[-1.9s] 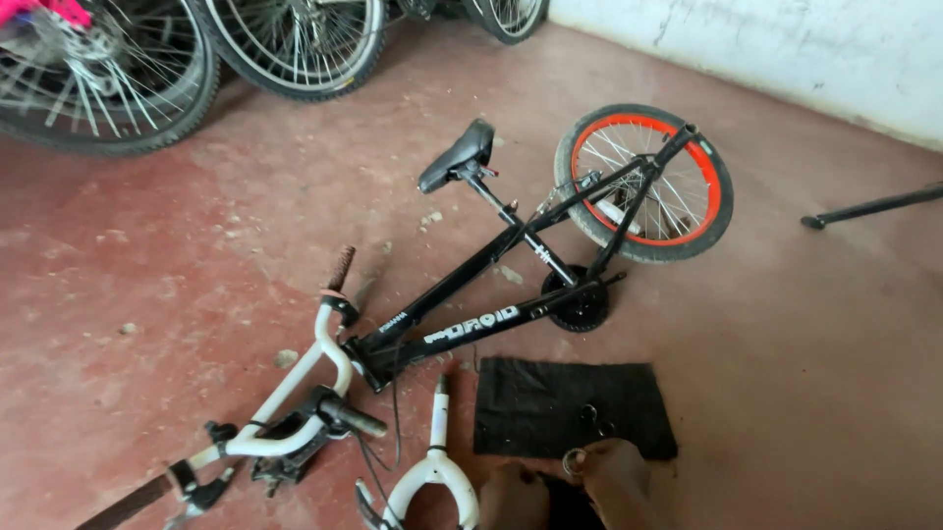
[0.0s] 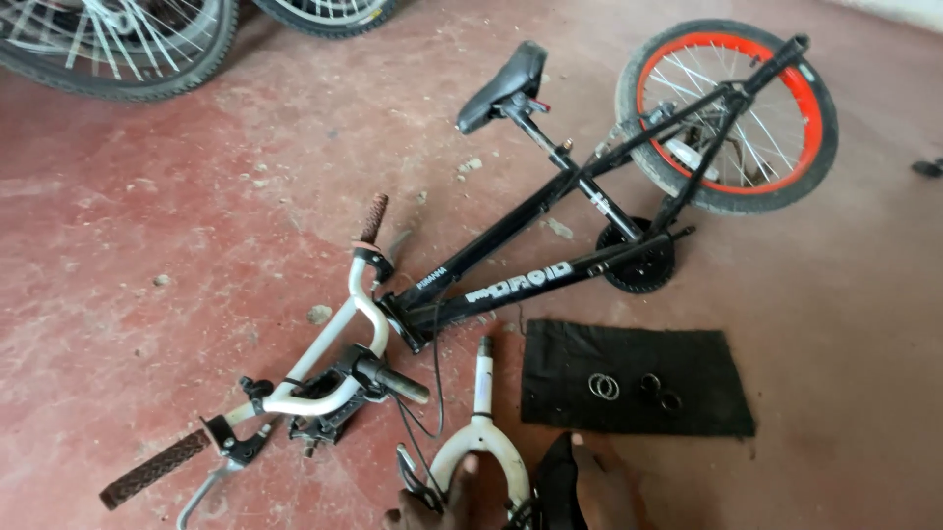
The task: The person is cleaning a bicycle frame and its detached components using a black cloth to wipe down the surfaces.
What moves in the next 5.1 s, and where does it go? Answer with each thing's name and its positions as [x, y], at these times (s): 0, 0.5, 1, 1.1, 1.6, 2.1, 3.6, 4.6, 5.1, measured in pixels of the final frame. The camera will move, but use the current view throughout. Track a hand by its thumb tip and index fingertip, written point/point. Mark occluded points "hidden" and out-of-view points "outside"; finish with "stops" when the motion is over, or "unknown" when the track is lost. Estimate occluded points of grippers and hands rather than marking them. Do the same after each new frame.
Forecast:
white bicycle fork: hidden hidden [470, 391] [471, 382] [483, 392] [487, 382] [322, 179] [331, 256] [372, 280]
black wiping cloth: [557, 483] [622, 477] [665, 422] outside outside [488, 429] [523, 393] [498, 406] [528, 421]
right hand: [578, 443]/[582, 462] [700, 410]/[696, 433] [713, 263]/[691, 286] [513, 436]/[540, 468] [444, 432]/[427, 456] [453, 462]/[449, 442] [460, 363]/[453, 253] [545, 333]/[553, 310] [498, 370]/[535, 378]

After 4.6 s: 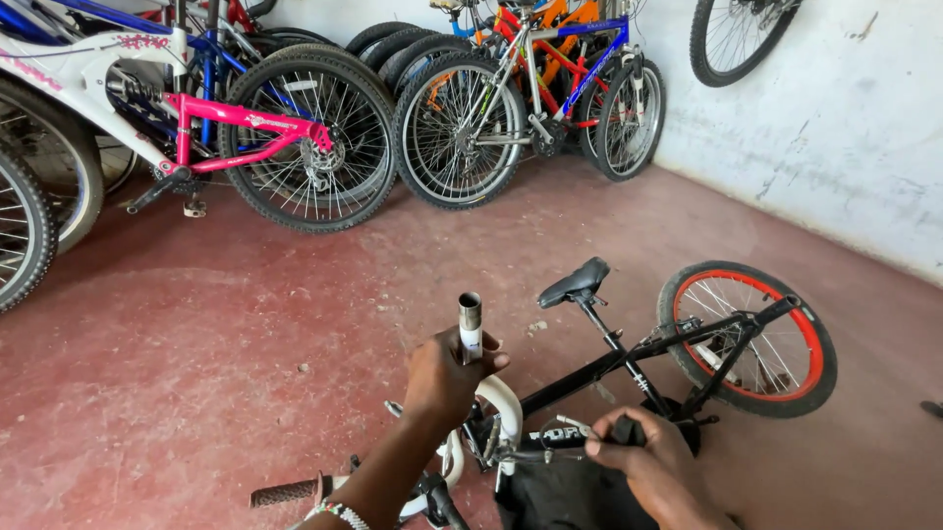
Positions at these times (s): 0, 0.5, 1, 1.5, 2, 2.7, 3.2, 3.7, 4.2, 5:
white bicycle fork: [491, 386] [512, 403] [513, 441] [515, 487] [526, 481] [535, 461] [568, 375] [573, 361] [546, 334] [548, 318]
black wiping cloth: [567, 489] [584, 501] [566, 509] [578, 485] [543, 516] [532, 491] [619, 403] [613, 380] [582, 388] [594, 369]
left hand: [503, 362]/[490, 356] [529, 384]/[521, 364] [544, 424]/[521, 405] [531, 487]/[526, 462] [510, 463]/[533, 452] [492, 396]/[499, 429] [466, 340]/[539, 381] [461, 309]/[510, 334] [426, 281]/[480, 313] [419, 290]/[503, 308]
right hand: [597, 452]/[603, 440] [571, 466]/[588, 478] [543, 499]/[537, 501] [600, 443]/[596, 432] [537, 514]/[522, 464] [534, 467]/[532, 451] [627, 367]/[620, 358] [643, 362]/[629, 351] [592, 362]/[584, 358] [614, 317]/[610, 323]

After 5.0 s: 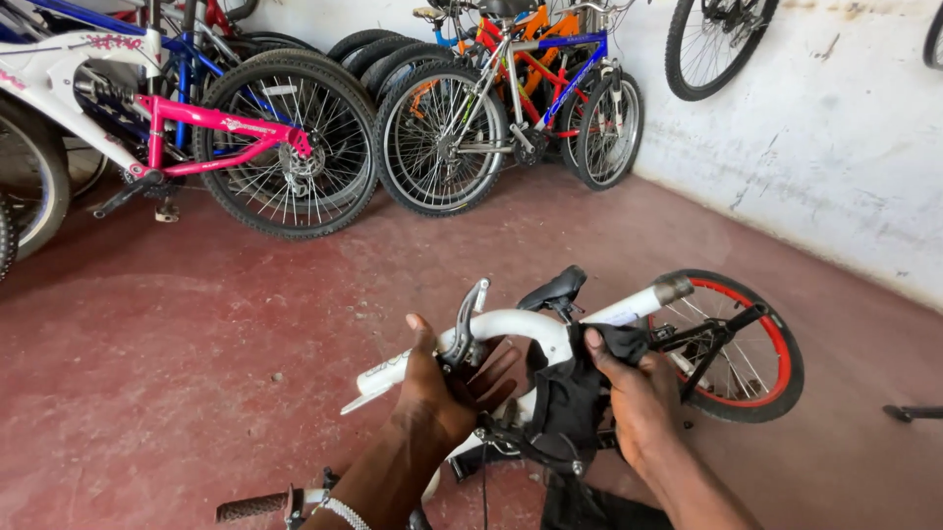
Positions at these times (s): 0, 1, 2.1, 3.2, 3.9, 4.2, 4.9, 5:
white bicycle fork: [530, 346] [532, 356] [531, 368] [537, 366] [545, 380] [532, 369] [513, 359] [510, 357]
black wiping cloth: [575, 397] [570, 412] [571, 412] [583, 412] [590, 417] [581, 403] [567, 415] [569, 414]
left hand: [402, 317]/[486, 335] [444, 331]/[478, 348] [453, 327]/[461, 347] [486, 340]/[512, 360] [508, 352]/[526, 363] [465, 352]/[506, 371] [406, 344]/[444, 350] [409, 343]/[445, 350]
right hand: [594, 346]/[591, 351] [588, 366]/[594, 360] [592, 367]/[587, 361] [603, 357]/[597, 361] [635, 349]/[626, 358] [609, 333]/[605, 373] [570, 363]/[567, 367] [570, 362]/[561, 358]

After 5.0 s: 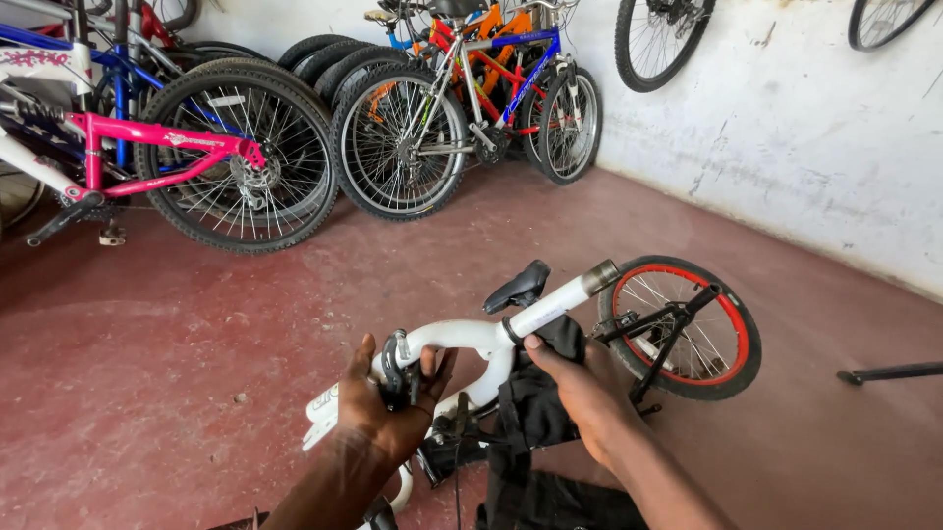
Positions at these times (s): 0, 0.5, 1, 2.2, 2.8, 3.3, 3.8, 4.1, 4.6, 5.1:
white bicycle fork: [474, 347] [479, 350] [483, 355] [504, 346] [489, 373] [485, 389] [527, 369] [536, 342] [504, 365] [509, 390]
black wiping cloth: [533, 400] [527, 389] [523, 428] [528, 401] [534, 416] [516, 427] [535, 410] [562, 400] [548, 418] [519, 396]
left hand: [367, 340]/[407, 345] [370, 337]/[412, 347] [379, 347]/[418, 357] [429, 320]/[475, 374] [454, 419]/[464, 416] [433, 445]/[446, 437] [446, 496]/[438, 505] [464, 476]/[468, 449] [449, 353]/[487, 365] [416, 387]/[453, 353]
right hand: [531, 348]/[524, 344] [564, 320]/[531, 325] [554, 374]/[548, 349] [587, 339]/[551, 353] [581, 345]/[551, 361] [572, 347]/[544, 368] [603, 354]/[588, 356] [632, 352]/[608, 351] [624, 338]/[605, 340] [624, 398]/[609, 400]

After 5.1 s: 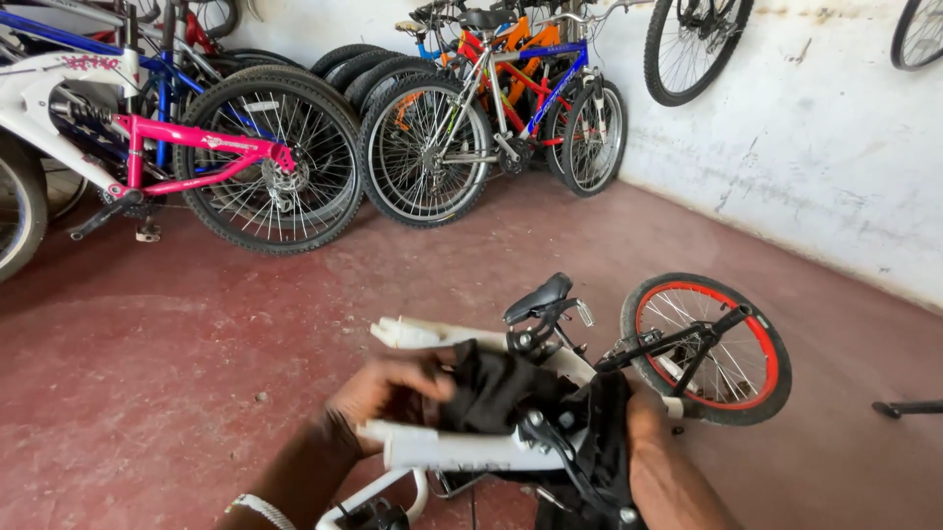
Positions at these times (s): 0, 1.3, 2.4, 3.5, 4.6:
white bicycle fork: [528, 397] [536, 377] [532, 386] [533, 382] [506, 389]
black wiping cloth: [538, 405] [580, 428] [554, 423] [577, 427] [524, 473]
left hand: [439, 392]/[474, 359] [520, 473]/[512, 445] [490, 364]/[503, 357] [463, 319]/[478, 417] [484, 345]/[468, 419]
right hand: [642, 411]/[627, 412] [652, 367]/[629, 370] [623, 364]/[591, 368] [616, 340]/[594, 363] [539, 401]/[535, 390]

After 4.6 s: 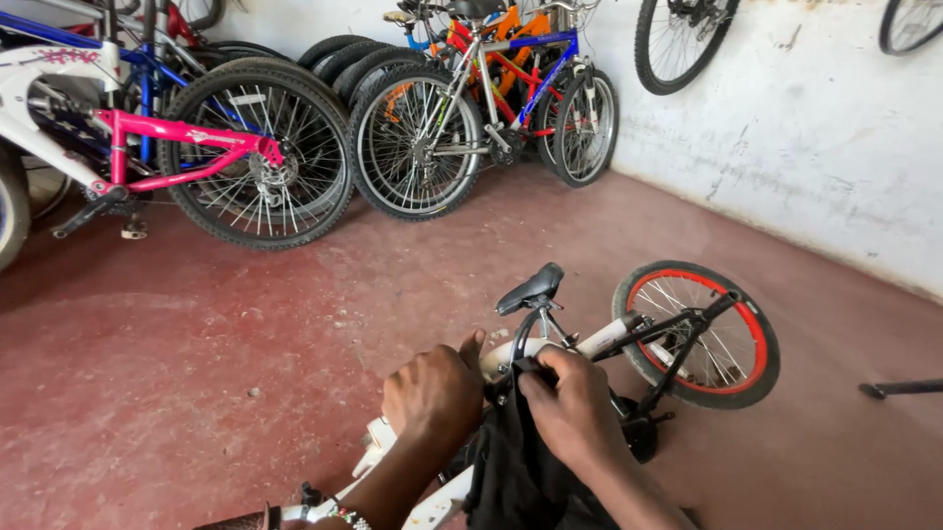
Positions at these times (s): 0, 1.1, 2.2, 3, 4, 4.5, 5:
white bicycle fork: [498, 375] [507, 375] [488, 370] [494, 338] [470, 326] [473, 330] [472, 321]
black wiping cloth: [516, 456] [532, 468] [533, 415] [598, 428] [559, 391] [519, 358] [525, 408]
left hand: [476, 333]/[461, 405] [451, 332]/[436, 378] [447, 340]/[440, 384] [410, 345]/[408, 376] [364, 385]/[371, 367] [396, 374]/[425, 385] [408, 375]/[437, 379]
right hand: [530, 387]/[527, 376] [533, 410]/[520, 404] [566, 342]/[558, 326] [618, 384]/[644, 391] [605, 348]/[609, 332] [541, 396]/[511, 376] [516, 414]/[540, 360]

